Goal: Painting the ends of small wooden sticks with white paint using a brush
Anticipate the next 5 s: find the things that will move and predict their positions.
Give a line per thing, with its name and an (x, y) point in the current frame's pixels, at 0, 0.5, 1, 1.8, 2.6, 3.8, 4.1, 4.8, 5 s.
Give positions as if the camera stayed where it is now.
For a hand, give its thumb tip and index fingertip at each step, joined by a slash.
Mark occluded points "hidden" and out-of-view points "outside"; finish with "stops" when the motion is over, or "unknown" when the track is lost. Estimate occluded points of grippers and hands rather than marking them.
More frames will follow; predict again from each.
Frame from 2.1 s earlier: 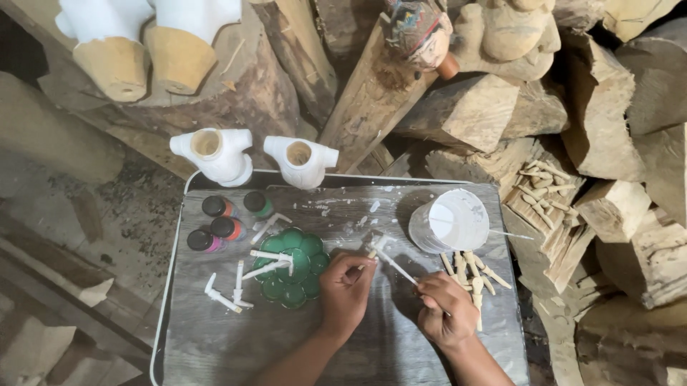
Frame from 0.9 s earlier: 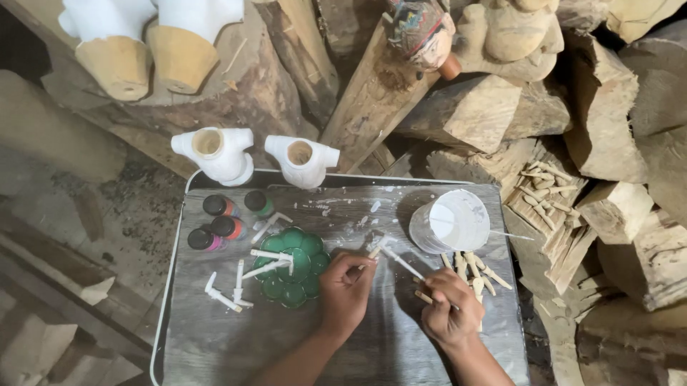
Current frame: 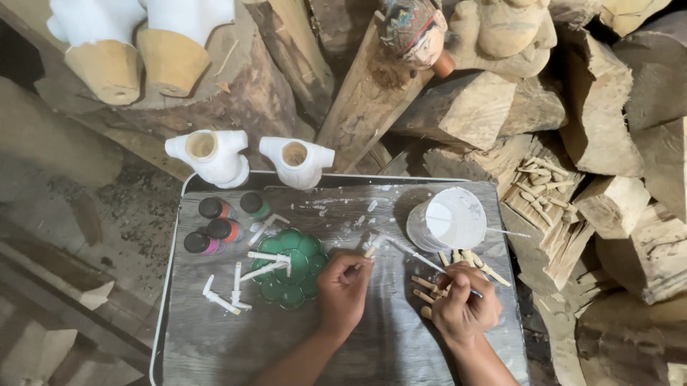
thin paintbrush: (436, 267) (430, 275) (427, 279) (437, 272) (414, 282) (420, 277) (415, 278) (436, 264) (431, 263)
left hand: (372, 264)/(371, 267) (378, 268)/(378, 266) (379, 267)/(379, 266) (378, 271)/(377, 263) (376, 266)/(371, 252) stops
right hand: (464, 282)/(456, 280) (452, 284)/(442, 286) (445, 297)/(439, 290) (465, 288)/(457, 284) (432, 307)/(428, 296) (443, 294)/(437, 287) (431, 303)/(425, 293) (468, 276)/(456, 273) (459, 275)/(448, 274)

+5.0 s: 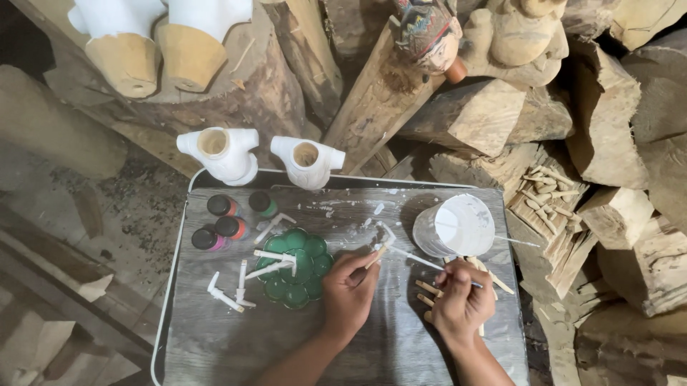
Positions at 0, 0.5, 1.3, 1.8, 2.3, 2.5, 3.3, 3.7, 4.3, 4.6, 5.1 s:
thin paintbrush: (437, 267) (443, 268) (439, 266) (436, 270) (427, 282) (428, 279) (442, 275) (435, 273) (439, 275) (432, 275) (445, 272)
right hand: (465, 279)/(454, 278) (474, 279)/(460, 278) (469, 274)/(458, 275) (462, 287)/(452, 283) (450, 302)/(442, 295) (449, 299)/(440, 292) (469, 290)/(461, 288) (456, 288)/(446, 282) (463, 289)/(452, 286) (458, 291)/(445, 286) (473, 283)/(462, 282)

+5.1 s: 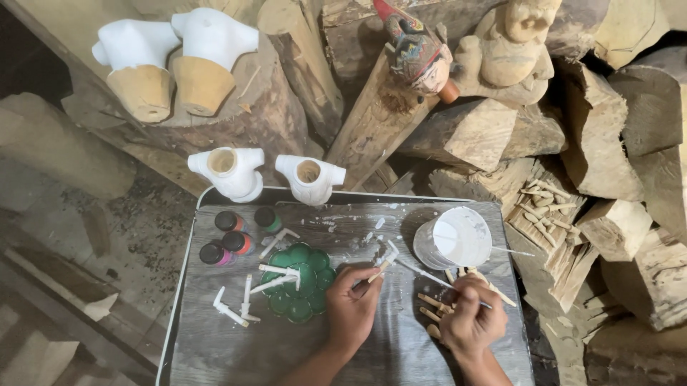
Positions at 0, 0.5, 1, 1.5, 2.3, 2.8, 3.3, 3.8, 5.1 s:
thin paintbrush: (444, 283) (503, 267) (482, 261) (507, 260) (503, 260) (501, 255) (487, 254) (514, 268) (421, 268)
right hand: (472, 293)/(461, 292) (518, 277)/(513, 275) (484, 258)/(483, 256) (547, 277)/(529, 270) (535, 268)/(523, 268) (535, 266)/(518, 263) (505, 264)/(503, 254) (563, 291)/(545, 281) (445, 288)/(439, 282)

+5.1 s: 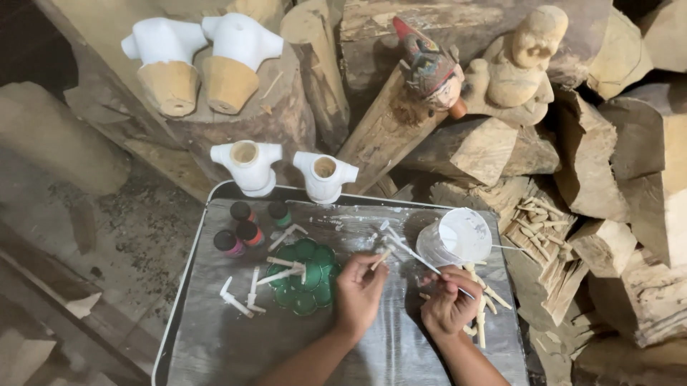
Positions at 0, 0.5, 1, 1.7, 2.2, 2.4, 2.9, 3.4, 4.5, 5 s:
right hand: (454, 287)/(447, 281) (454, 271)/(460, 263) (469, 286)/(450, 276) (462, 280)/(445, 272) (464, 276)/(447, 274) (458, 278)/(442, 271) (459, 274)/(445, 271) (457, 281)/(442, 272) (456, 277)/(440, 272) (458, 284)/(444, 277)

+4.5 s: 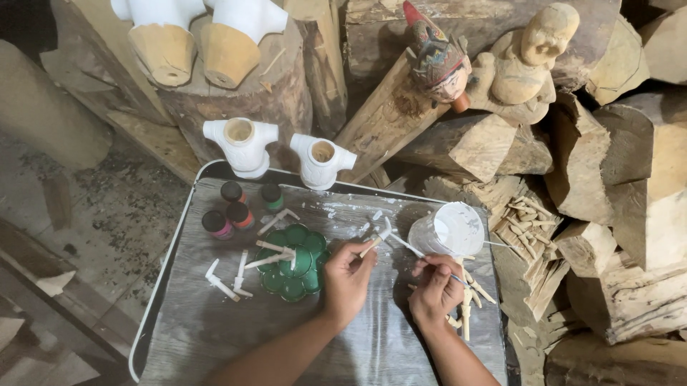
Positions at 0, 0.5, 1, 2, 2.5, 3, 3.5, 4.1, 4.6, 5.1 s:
right hand: (446, 269)/(430, 264) (448, 275)/(433, 269) (450, 276)/(432, 270) (440, 273)/(425, 270) (437, 277)/(420, 270) (433, 272)/(417, 268) (434, 276)/(418, 270) (436, 279)/(421, 270) stops

